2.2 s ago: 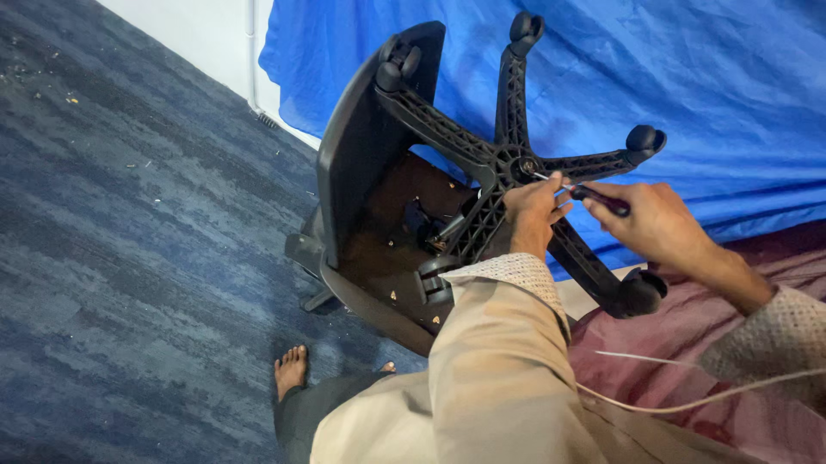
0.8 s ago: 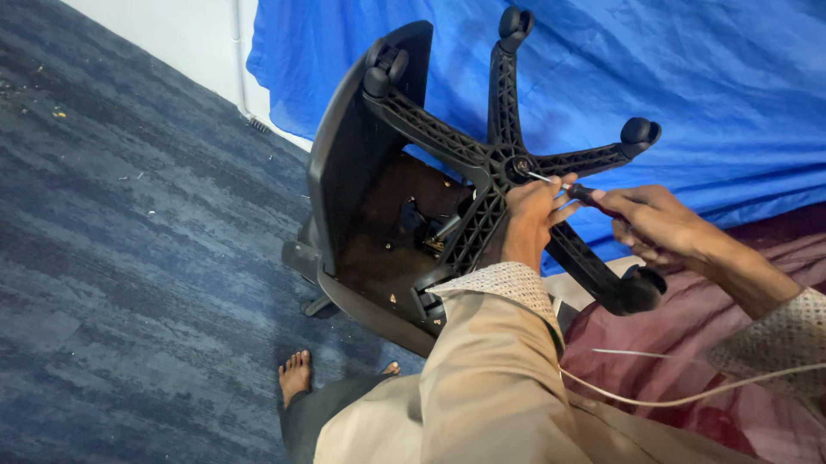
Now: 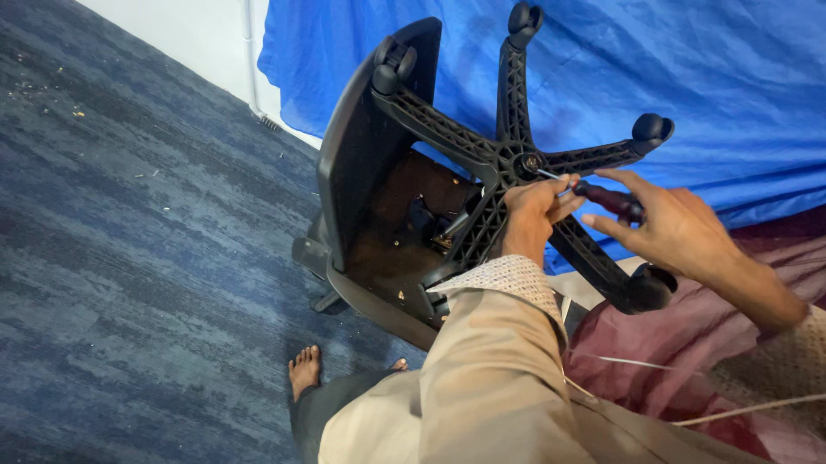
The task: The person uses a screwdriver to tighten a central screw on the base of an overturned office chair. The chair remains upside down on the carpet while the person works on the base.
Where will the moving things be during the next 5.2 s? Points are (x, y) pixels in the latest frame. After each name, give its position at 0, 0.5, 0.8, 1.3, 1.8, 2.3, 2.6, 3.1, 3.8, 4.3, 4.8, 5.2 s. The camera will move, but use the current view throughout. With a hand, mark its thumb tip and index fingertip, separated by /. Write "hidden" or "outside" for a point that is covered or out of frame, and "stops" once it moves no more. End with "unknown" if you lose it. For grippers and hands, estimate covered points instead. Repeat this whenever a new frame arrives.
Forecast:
left hand: (566, 177)/(567, 180) (566, 177)/(565, 177) (564, 178)/(560, 182) (574, 170)/(567, 180) (568, 173)/(568, 178) (571, 180)/(570, 175) (567, 171)/(560, 176) (577, 169)/(572, 172) (575, 172)/(570, 171) (574, 172)/(574, 171) (572, 164)/(573, 172) (573, 161)/(561, 179)
right hand: (595, 219)/(604, 181) (595, 200)/(602, 197) (602, 216)/(605, 193) (599, 216)/(598, 179) (592, 205)/(593, 177) (595, 193)/(591, 198) (592, 204)/(585, 173) (595, 182)/(597, 170) (594, 176)/(599, 169) (584, 187)/(576, 198) (582, 199)/(588, 191) (581, 204)/(595, 170)

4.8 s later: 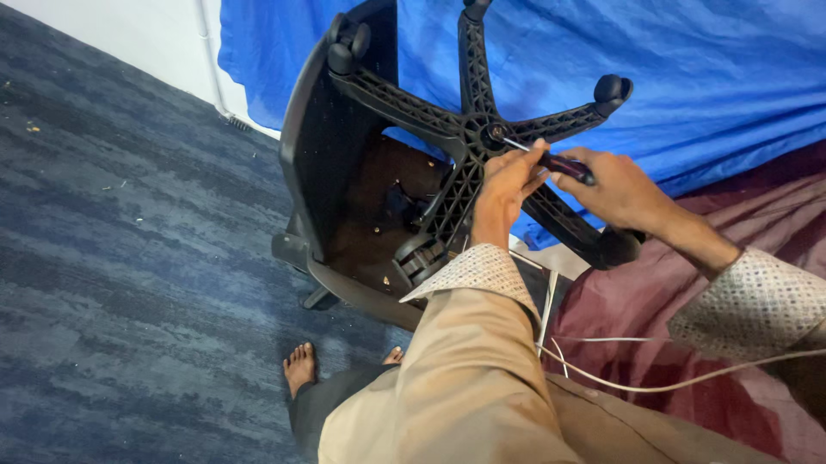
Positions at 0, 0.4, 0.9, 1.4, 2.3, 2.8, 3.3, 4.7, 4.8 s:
right hand: (554, 178)/(559, 169) (553, 183)/(565, 147) (555, 145)/(559, 161) (561, 135)/(562, 165) (556, 186)/(577, 150) (548, 168)/(570, 145) (561, 139)/(569, 157) (554, 140)/(562, 151) (552, 167)/(562, 145)

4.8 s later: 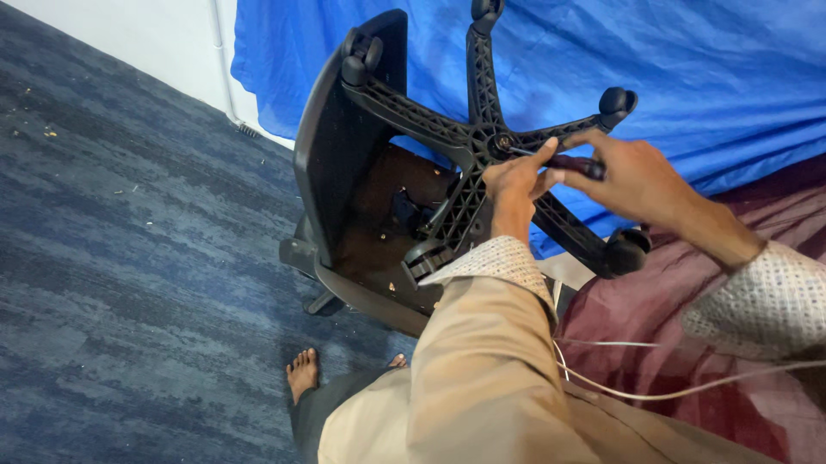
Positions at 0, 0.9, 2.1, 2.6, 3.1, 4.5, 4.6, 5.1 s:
right hand: (558, 173)/(569, 153) (569, 170)/(577, 164) (571, 183)/(582, 157) (569, 186)/(589, 160) (573, 159)/(578, 179) (564, 186)/(578, 157) (564, 186)/(574, 160) (567, 172)/(583, 162)

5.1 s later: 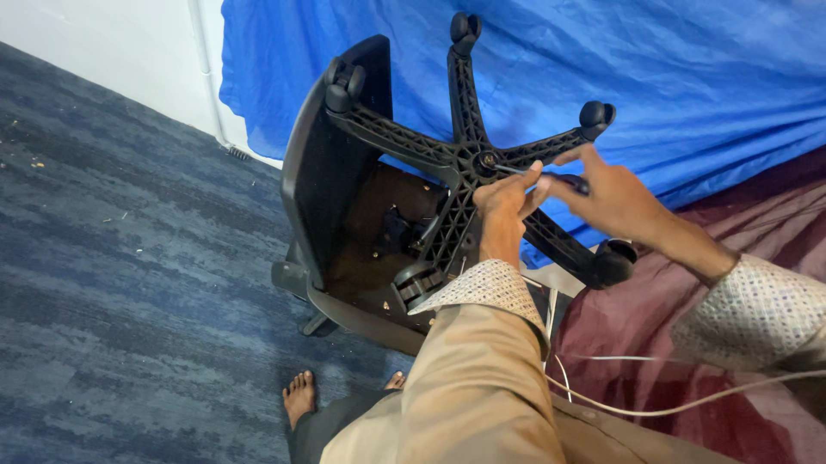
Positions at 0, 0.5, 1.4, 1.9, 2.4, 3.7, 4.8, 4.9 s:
right hand: (551, 183)/(566, 173) (552, 167)/(554, 178) (548, 203)/(554, 169) (554, 177)/(558, 175) (559, 164)/(561, 187) (556, 178)/(557, 182) (547, 204)/(548, 173) (545, 190)/(548, 171)

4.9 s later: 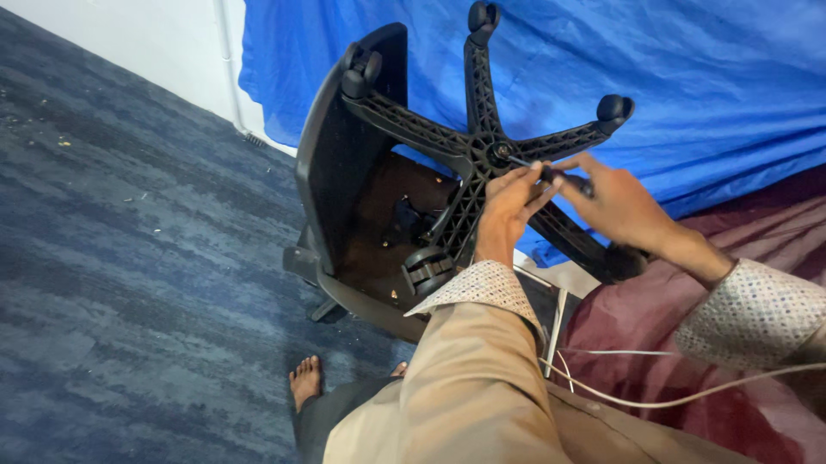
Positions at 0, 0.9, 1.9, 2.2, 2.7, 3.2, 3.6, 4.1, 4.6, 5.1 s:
left hand: (541, 161)/(547, 165) (530, 160)/(528, 162) (529, 150)/(529, 169) (535, 158)/(540, 162) (541, 160)/(547, 165) (542, 155)/(538, 170) (544, 161)/(534, 175) (546, 158)/(543, 163) (551, 164)/(555, 164) (548, 157)/(545, 180)
right hand: (555, 187)/(559, 169) (556, 162)/(560, 171) (561, 187)/(568, 177) (555, 171)/(572, 177) (556, 185)/(559, 171) (558, 195)/(563, 163) (550, 192)/(553, 174) (563, 166)/(578, 189) (557, 180)/(565, 181) (552, 200)/(560, 171)

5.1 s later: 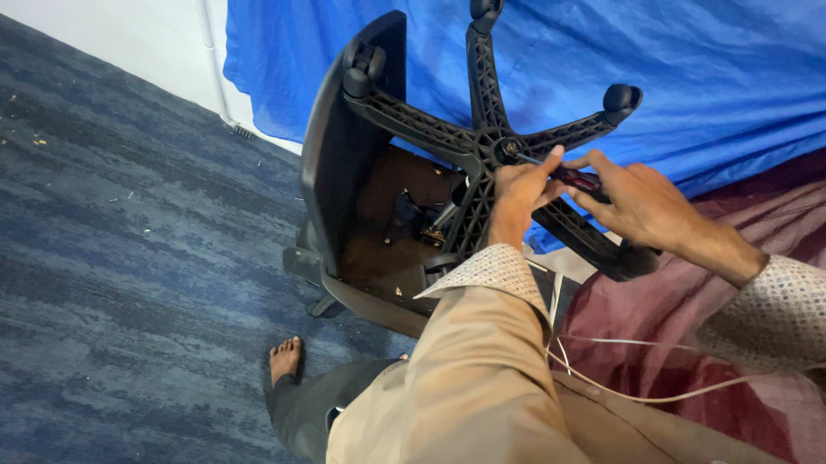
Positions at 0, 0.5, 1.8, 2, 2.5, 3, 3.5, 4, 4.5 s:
left hand: (560, 150)/(557, 173) (567, 159)/(559, 171) (555, 163)/(560, 162) (557, 159)/(553, 169) (560, 165)/(558, 165) (556, 165)/(563, 164) (547, 153)/(549, 167) (547, 165)/(543, 172) (555, 165)/(551, 171)
right hand: (570, 196)/(577, 165) (582, 189)/(592, 165) (575, 160)/(572, 183) (568, 183)/(581, 163) (583, 170)/(583, 187) (576, 167)/(574, 179) (563, 188)/(571, 167) (569, 194)/(573, 161) (568, 183)/(576, 170)

